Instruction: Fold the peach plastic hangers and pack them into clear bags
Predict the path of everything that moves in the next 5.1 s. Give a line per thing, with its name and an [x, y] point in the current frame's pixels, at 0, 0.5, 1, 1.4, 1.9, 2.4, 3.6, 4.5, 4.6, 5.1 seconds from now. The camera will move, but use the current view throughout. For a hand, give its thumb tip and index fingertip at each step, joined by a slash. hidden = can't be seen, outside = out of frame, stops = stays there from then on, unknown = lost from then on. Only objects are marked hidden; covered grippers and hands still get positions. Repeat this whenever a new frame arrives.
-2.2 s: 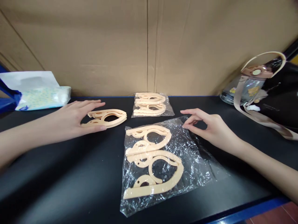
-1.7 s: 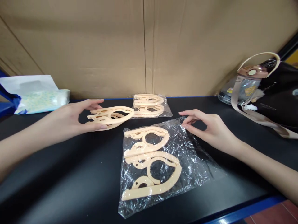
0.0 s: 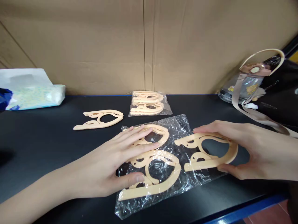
peach folding hanger: [207, 151] [180, 163] [165, 171] [159, 174] [151, 175] [148, 173] [145, 175] stops
peach folding hanger: [100, 119] [100, 119] [100, 119] [100, 119] [100, 119] [100, 119] [102, 119] [165, 153] [167, 154] [218, 112]
clear plastic bag: [164, 164] [162, 165] [161, 165] [160, 166] [160, 166] [159, 162] stops
left hand: [146, 174]/[161, 144] [143, 198]/[157, 143] [145, 204]/[158, 142] [139, 207]/[156, 142] [141, 204]/[159, 141] [144, 183]/[160, 141] [102, 124]/[102, 106] [149, 164]/[168, 130] [151, 168]/[170, 131] [140, 156]/[144, 120]
right hand: [219, 160]/[194, 134] [199, 173]/[176, 134] [190, 172]/[169, 135] [190, 174]/[169, 140] [179, 178]/[162, 144] [175, 177]/[160, 145] [191, 129]/[184, 117] [177, 174]/[173, 138] [177, 179]/[172, 140] [221, 126]/[216, 91]

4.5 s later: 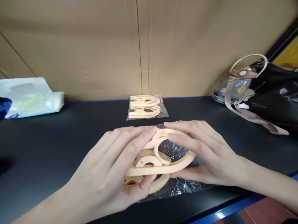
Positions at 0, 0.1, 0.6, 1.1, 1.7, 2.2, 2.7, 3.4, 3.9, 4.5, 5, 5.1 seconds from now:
peach folding hanger: [161, 152] [162, 153] [208, 114] [185, 139] [158, 147] [153, 148] [147, 149] stops
clear plastic bag: [161, 174] [161, 174] [161, 174] [161, 174] [154, 164] [153, 164] [153, 165] [156, 163] [163, 161] [165, 164] [162, 169] [160, 167]
left hand: [147, 164]/[162, 131] [149, 167]/[164, 132] [138, 157]/[142, 123] [142, 168]/[146, 131] [142, 165]/[144, 127] [140, 159]/[144, 128] [142, 161]/[145, 128] [152, 172]/[164, 144] [185, 198]/[179, 156] [188, 213]/[180, 155] [171, 149]/[164, 162] [174, 155]/[161, 156]
right hand: [173, 172]/[167, 139] [172, 177]/[166, 141] [213, 126]/[207, 94] [195, 155]/[182, 122] [179, 160]/[166, 118] [180, 147]/[168, 120] [170, 149]/[163, 127] [179, 140]/[169, 139] [187, 133]/[177, 117] [184, 126]/[175, 109] [174, 134]/[174, 120] [173, 141]/[171, 124]

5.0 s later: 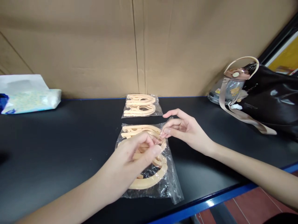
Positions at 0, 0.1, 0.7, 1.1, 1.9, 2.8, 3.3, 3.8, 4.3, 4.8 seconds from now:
peach folding hanger: [145, 171] [145, 171] hidden hidden [135, 168] hidden hidden hidden hidden hidden
clear plastic bag: [147, 162] [146, 160] [142, 156] [142, 157] [139, 153] [141, 105] stops
bunch of peach folding hangers: hidden hidden hidden hidden [138, 151] [138, 106] stops
left hand: [159, 144]/[152, 157] [163, 151]/[151, 151] [154, 157]/[161, 160] [157, 187]/[165, 157] [154, 196]/[168, 171] [160, 131]/[155, 108] [156, 124]/[153, 106] [151, 154]/[146, 128] [146, 148]/[146, 128] [146, 149]/[146, 129]
right hand: [164, 131]/[165, 119] [163, 138]/[161, 122] [157, 152]/[146, 134] [157, 148]/[144, 132] [130, 115]/[149, 125] [145, 96]/[144, 94] [143, 93]/[141, 90] [157, 136]/[152, 128] [157, 137]/[151, 127] [157, 141]/[151, 126]

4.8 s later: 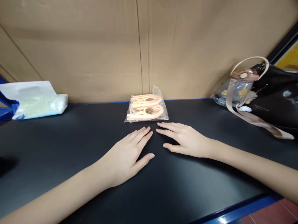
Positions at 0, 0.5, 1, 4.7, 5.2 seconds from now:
clear plastic bag: [147, 108] [147, 108] [147, 108] [115, 112] [187, 99]
left hand: [153, 154]/[152, 133] [153, 154]/[152, 133] [135, 107]/[136, 105] [93, 97]/[109, 105] [130, 118]/[128, 114]
right hand: [164, 146]/[157, 130] [164, 146]/[157, 130] [155, 132]/[148, 127] [175, 106]/[158, 114] [199, 102]/[201, 93]

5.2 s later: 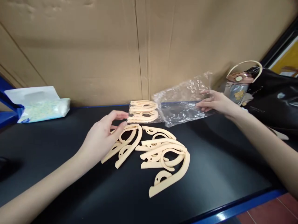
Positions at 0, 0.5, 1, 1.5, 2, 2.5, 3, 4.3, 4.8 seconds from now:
clear plastic bag: [184, 101] [197, 108] [201, 109] stops
clear plastic bag: [145, 111] [145, 111] [145, 111] [145, 111] [146, 111] [153, 111] [153, 110] [139, 130] [137, 129]
bunch of peach folding hangers: [154, 154] [159, 158] [161, 163] [158, 158] [156, 163] stops
stack of peach folding hangers: [143, 111] [143, 111] [143, 111] [143, 111] [144, 111] [152, 111] [153, 110] [141, 130] [159, 133]
left hand: [130, 121]/[129, 117] [141, 137]/[137, 137] [144, 142]/[145, 135] [141, 130]/[142, 127] [132, 99]/[132, 103] [143, 96]/[143, 99] [150, 102]/[147, 98] unknown
right hand: [196, 104]/[198, 96] [195, 111]/[201, 108] [188, 122]/[182, 111] [170, 153]/[159, 137] [153, 119]/[150, 118] [159, 116]/[155, 115] [170, 108]/[163, 105] [150, 113]/[146, 113] [164, 117]/[164, 118]

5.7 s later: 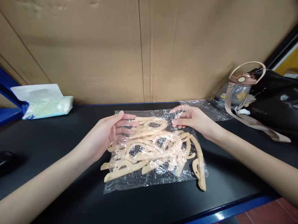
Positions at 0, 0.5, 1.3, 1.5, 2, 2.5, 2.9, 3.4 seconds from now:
clear plastic bag: [154, 149] [174, 123] [172, 125] [191, 104] [204, 106] [200, 109] [204, 108] [204, 108]
peach folding hanger: [150, 126] [150, 126] [150, 126] [150, 126] [150, 126] [150, 126] [150, 127] [150, 107]
left hand: [127, 112]/[135, 117] [150, 133]/[144, 137] [145, 129]/[141, 126] [139, 124]/[138, 122] [137, 123]/[137, 122] [138, 128]/[140, 122] [138, 122]/[137, 121] [130, 89]/[135, 92]
right hand: [171, 122]/[171, 114] [185, 105]/[186, 95] [184, 104]/[185, 95] [198, 96]/[201, 85] [210, 91]/[209, 85] [185, 106]/[184, 103] [153, 121]/[156, 121] [141, 98]/[149, 104]

